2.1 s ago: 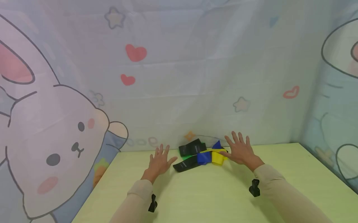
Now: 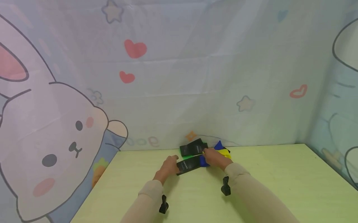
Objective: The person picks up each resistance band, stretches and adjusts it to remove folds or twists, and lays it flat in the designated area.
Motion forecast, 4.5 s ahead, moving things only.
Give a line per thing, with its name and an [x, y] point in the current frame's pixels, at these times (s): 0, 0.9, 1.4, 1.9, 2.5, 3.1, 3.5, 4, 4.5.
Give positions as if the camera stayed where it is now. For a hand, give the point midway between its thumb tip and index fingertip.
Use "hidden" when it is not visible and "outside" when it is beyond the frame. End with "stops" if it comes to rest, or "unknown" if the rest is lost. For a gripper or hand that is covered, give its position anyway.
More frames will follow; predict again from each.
black resistance band: [191, 164] [194, 163] [194, 163] [196, 160] [196, 163] [194, 158] [193, 156] stops
blue resistance band: [204, 160] [214, 166] stops
left hand: [178, 161] [178, 165] [181, 158] [184, 156] [178, 163] [180, 163] [179, 164] [176, 166] [176, 168]
right hand: [201, 153] [207, 155] [200, 155] [205, 153] [208, 148] [207, 142] [207, 141] [206, 139] [206, 136]

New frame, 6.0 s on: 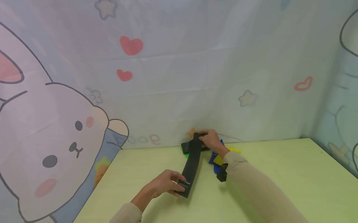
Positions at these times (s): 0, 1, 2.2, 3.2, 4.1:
black resistance band: [192, 164] [191, 178] [188, 187] [187, 191] [186, 191]
left hand: [184, 181] [188, 190] [183, 205] [180, 213] [179, 214]
right hand: [197, 134] [191, 145] [187, 159] [187, 162] [187, 162]

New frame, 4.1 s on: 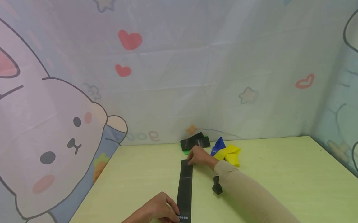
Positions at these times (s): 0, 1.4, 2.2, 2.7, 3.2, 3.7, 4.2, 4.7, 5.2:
left hand: [178, 211] [178, 208] [181, 170] [179, 155] [183, 143] [187, 137] [191, 139] [186, 140] [183, 138]
right hand: [186, 159] [186, 158] [192, 149] [198, 143] [200, 142] [201, 140] [201, 144] stops

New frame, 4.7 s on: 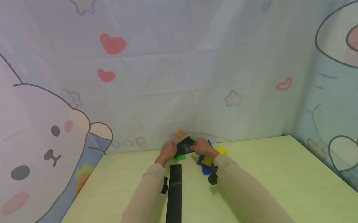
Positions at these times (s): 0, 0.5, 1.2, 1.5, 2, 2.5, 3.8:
left hand: [175, 144] [172, 142] [175, 146] [175, 146] [174, 145] [177, 142] [172, 137]

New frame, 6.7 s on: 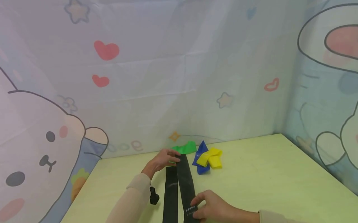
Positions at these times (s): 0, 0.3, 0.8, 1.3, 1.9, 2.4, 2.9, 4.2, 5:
black resistance band: [186, 183] [186, 186] [186, 191] stops
left hand: [179, 155] [178, 158] [179, 162] [180, 163] [180, 163] [179, 162] [179, 162] [176, 160] [169, 156]
right hand: [191, 205] [191, 207] [191, 210] [190, 213] [190, 213] [188, 213] [188, 213] [189, 207] [186, 176]

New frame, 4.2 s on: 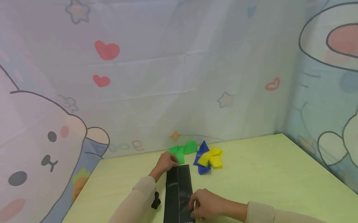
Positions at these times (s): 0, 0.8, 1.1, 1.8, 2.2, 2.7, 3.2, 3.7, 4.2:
left hand: [177, 159] [170, 156] [168, 154] [169, 152] [169, 150] [171, 152] [172, 155] [162, 149] [158, 144]
right hand: [190, 206] [187, 176] [187, 164] [192, 149] [193, 144] [192, 147] [194, 146] [193, 141] [196, 138]

